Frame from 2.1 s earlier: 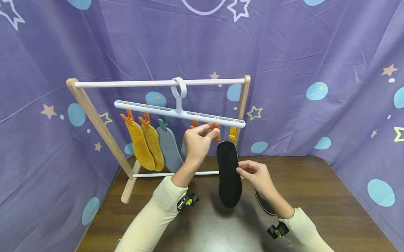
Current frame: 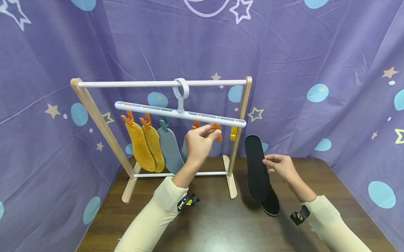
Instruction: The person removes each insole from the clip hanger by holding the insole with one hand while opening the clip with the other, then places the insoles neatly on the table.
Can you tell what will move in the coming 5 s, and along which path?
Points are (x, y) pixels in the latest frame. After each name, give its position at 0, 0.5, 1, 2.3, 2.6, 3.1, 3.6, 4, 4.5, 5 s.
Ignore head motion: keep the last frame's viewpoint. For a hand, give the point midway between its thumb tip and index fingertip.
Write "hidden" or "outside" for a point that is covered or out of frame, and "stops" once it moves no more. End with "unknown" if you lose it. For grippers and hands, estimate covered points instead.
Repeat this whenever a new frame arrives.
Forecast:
black insole: (257, 169) (260, 173) (263, 178) (264, 186) (264, 187) (264, 188) (264, 188) (264, 188) (264, 189) (262, 176)
white clip hanger: (181, 114) (180, 114) (181, 115) (181, 115) (181, 115) (181, 115) (180, 115) (182, 114) (189, 113) (189, 113)
left hand: (214, 128) (214, 128) (214, 128) (214, 128) (214, 128) (214, 128) (214, 128) (215, 129) (216, 130) (198, 126)
right hand: (259, 159) (261, 162) (264, 168) (264, 177) (264, 178) stops

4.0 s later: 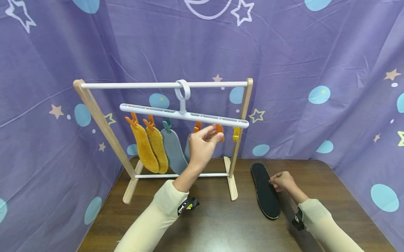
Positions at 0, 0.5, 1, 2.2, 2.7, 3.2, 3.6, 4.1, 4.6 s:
black insole: (265, 190) (265, 190) (264, 179) stops
grey-blue insole: (187, 149) (187, 149) (187, 149) (187, 149) (187, 149) (212, 160) (208, 160) stops
left hand: (216, 130) (217, 131) (198, 127) (204, 121) (206, 123) (205, 124) (204, 125) stops
right hand: (266, 182) (267, 182) (268, 181) (227, 154) (219, 156) (215, 157) (212, 157) stops

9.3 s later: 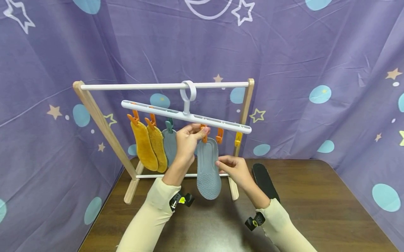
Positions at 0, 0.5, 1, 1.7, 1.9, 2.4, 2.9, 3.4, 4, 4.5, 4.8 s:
grey-blue insole: (208, 169) (209, 169) (212, 172) (219, 175) (223, 176) (239, 177) (252, 177) (256, 176) (260, 182) (261, 187) (262, 188)
right hand: (212, 162) (212, 163) (214, 164) (220, 165) (224, 166) (240, 166) (252, 165) (257, 163) (261, 170) (261, 175) (261, 177)

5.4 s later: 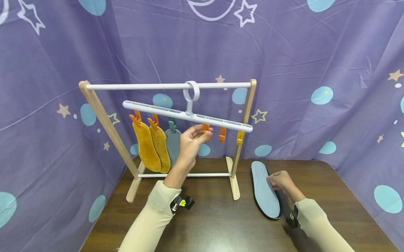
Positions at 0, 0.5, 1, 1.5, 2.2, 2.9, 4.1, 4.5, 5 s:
grey-blue insole: (173, 147) (173, 147) (173, 147) (173, 147) (173, 147) (173, 147) (191, 156) (194, 160) (196, 163)
white clip hanger: (189, 116) (189, 116) (194, 115) (194, 115) (195, 115) (195, 117) (195, 117) (197, 117) (200, 116)
left hand: (206, 130) (207, 130) (208, 131) (206, 131) (176, 126) (177, 124) (178, 121) (179, 122) (180, 124)
right hand: (264, 180) (264, 180) (264, 180) (264, 180) (263, 179) (230, 163) (188, 157) (191, 156) (194, 157)

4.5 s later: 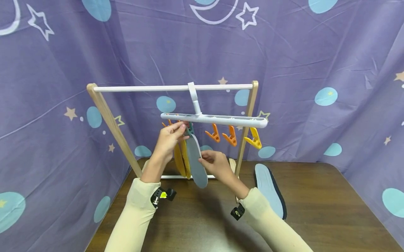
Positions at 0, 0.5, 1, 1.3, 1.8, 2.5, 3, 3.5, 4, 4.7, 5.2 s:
grey-blue insole: (196, 161) (197, 163) (198, 163) (198, 163) (198, 164) (199, 166) (199, 165) (201, 166) (204, 168) (217, 166) (245, 172)
right hand: (194, 158) (197, 159) (197, 159) (197, 160) (197, 161) (197, 162) (197, 162) (198, 163) (199, 164) (214, 164) (244, 165)

